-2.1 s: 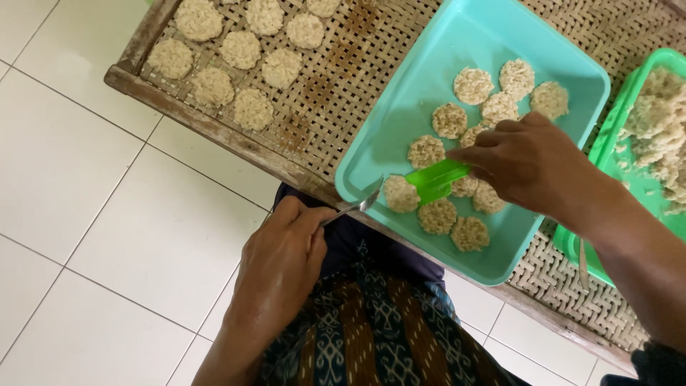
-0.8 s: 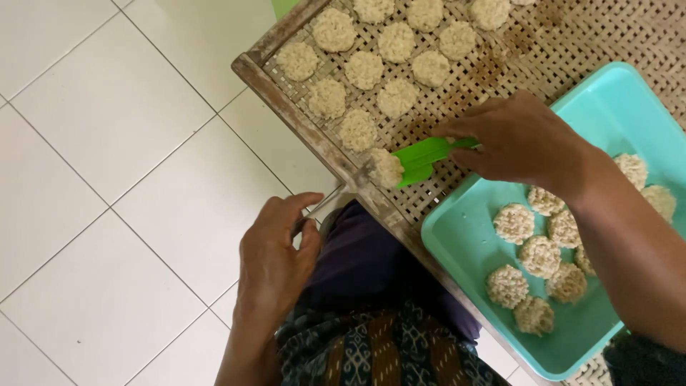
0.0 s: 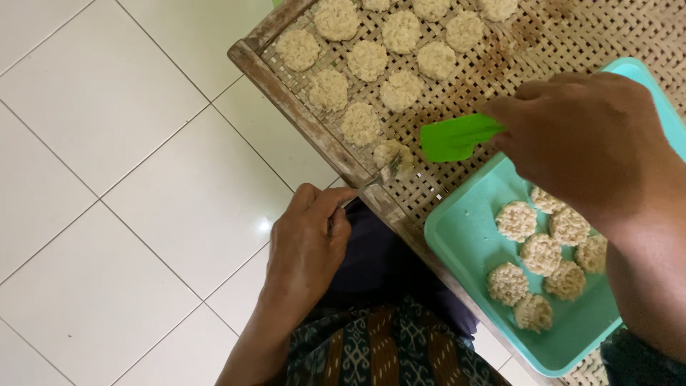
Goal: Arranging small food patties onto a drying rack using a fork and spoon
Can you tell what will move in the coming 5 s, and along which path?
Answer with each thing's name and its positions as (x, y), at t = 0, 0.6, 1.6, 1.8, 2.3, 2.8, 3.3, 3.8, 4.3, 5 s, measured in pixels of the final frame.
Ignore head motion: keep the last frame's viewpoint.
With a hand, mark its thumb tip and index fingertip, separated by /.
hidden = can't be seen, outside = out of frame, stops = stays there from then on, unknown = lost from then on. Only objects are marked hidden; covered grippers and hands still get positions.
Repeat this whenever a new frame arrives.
metal fork: (367, 184) (359, 190) (355, 196) (358, 196) (337, 194) (326, 194) (328, 191) (334, 194) (337, 195) (364, 197)
green plastic spatula: (480, 131) (448, 135) (448, 152) (449, 153) (432, 141) (432, 155) (441, 153) (425, 163) (445, 167) (457, 159)
left hand: (340, 215)/(352, 194) (331, 221)/(340, 201) (335, 221)/(342, 197) (337, 222)/(346, 201) (316, 219)/(325, 198) (309, 219)/(315, 198) (309, 218)/(316, 198) (314, 221)/(320, 200) (319, 220)/(326, 200) (342, 221)/(353, 204)
right hand: (515, 126)/(508, 117) (479, 127)/(453, 112) (485, 177)/(466, 158) (487, 177)/(486, 177) (470, 145)/(460, 138) (471, 149)/(454, 144) (495, 166)/(477, 169) (467, 165)/(445, 160) (491, 182)/(491, 190) (490, 163)/(491, 184)

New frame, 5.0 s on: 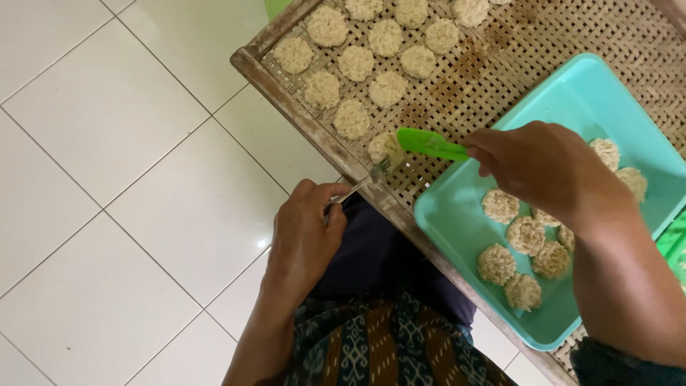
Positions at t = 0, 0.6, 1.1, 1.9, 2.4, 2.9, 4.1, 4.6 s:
metal fork: (357, 187) (413, 199) (456, 218) (459, 215) (450, 213) stops
green plastic spatula: (445, 148) (568, 197) (554, 238) (564, 214) (546, 213) (544, 210) (570, 223) (578, 222)
left hand: (336, 210)/(346, 193) (381, 217)/(398, 202) (427, 232)/(440, 219) (427, 230)/(440, 218) (416, 230)/(431, 217) (419, 230)/(431, 217) stops
right hand: (476, 150)/(479, 171) (620, 220)/(605, 198) (588, 262)/(576, 240) (610, 249)/(585, 226) (582, 234)/(570, 235) (584, 242)/(575, 238) (615, 239)/(595, 237) (622, 251)/(606, 223)

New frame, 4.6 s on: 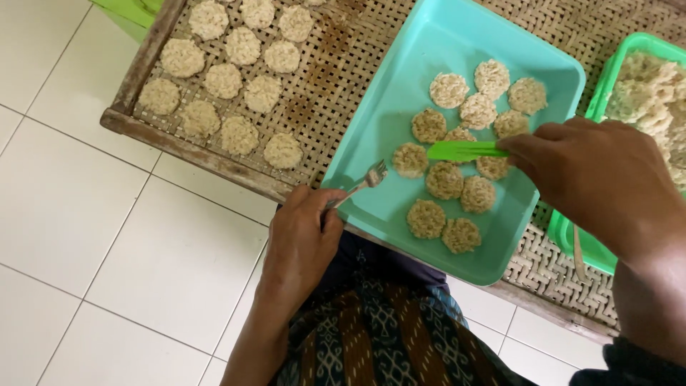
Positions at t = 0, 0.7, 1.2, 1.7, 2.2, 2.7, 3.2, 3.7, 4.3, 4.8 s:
metal fork: (355, 189) (356, 180) (357, 164) (380, 184) (362, 182) (357, 185) (341, 190) (344, 190) (354, 191) (354, 193)
green plastic spatula: (479, 150) (445, 194) (439, 173) (445, 180) (477, 165) (450, 159) (437, 154) (433, 174) (466, 158) (449, 159)
left hand: (332, 216)/(342, 198) (335, 206)/(343, 190) (338, 184)/(348, 165) (361, 205)/(371, 188) (341, 206)/(353, 192) (339, 212)/(346, 196) (321, 218)/(330, 197) (322, 218)/(334, 199) (328, 219)/(339, 202) (329, 221)/(341, 202)
right hand: (523, 163)/(504, 142) (488, 223)/(471, 194) (468, 192)/(467, 194) (471, 207)/(460, 178) (506, 185)/(496, 147) (497, 171)/(462, 149) (496, 166)/(449, 137) (476, 186)/(437, 161) (506, 169)/(475, 154) (487, 166)/(460, 139)

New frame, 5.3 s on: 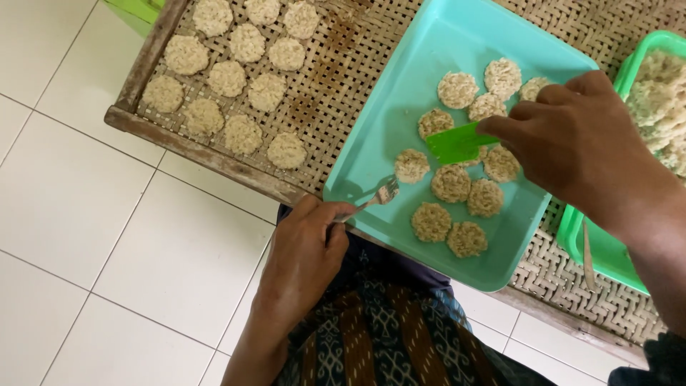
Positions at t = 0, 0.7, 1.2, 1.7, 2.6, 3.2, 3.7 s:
metal fork: (362, 206) (346, 210) (248, 168) (253, 157) (265, 152) (245, 152) (236, 161)
green plastic spatula: (476, 137) (443, 154) (353, 85) (338, 85) (332, 76) (328, 74) (317, 91)
round rice patty: (412, 165) (394, 179) (297, 120) stops
left hand: (337, 229)/(351, 214) (324, 232)/(338, 214) (234, 194)/(240, 170) (238, 176)/(255, 162) (250, 175)/(259, 160) (232, 178)/(238, 157) (226, 187)/(231, 163)
right hand: (524, 140)/(480, 126) (469, 153)/(452, 153) (382, 82)/(362, 79) (358, 86)/(343, 79) (360, 59)/(341, 70) (348, 62)/(335, 63) (344, 77)/(327, 83)

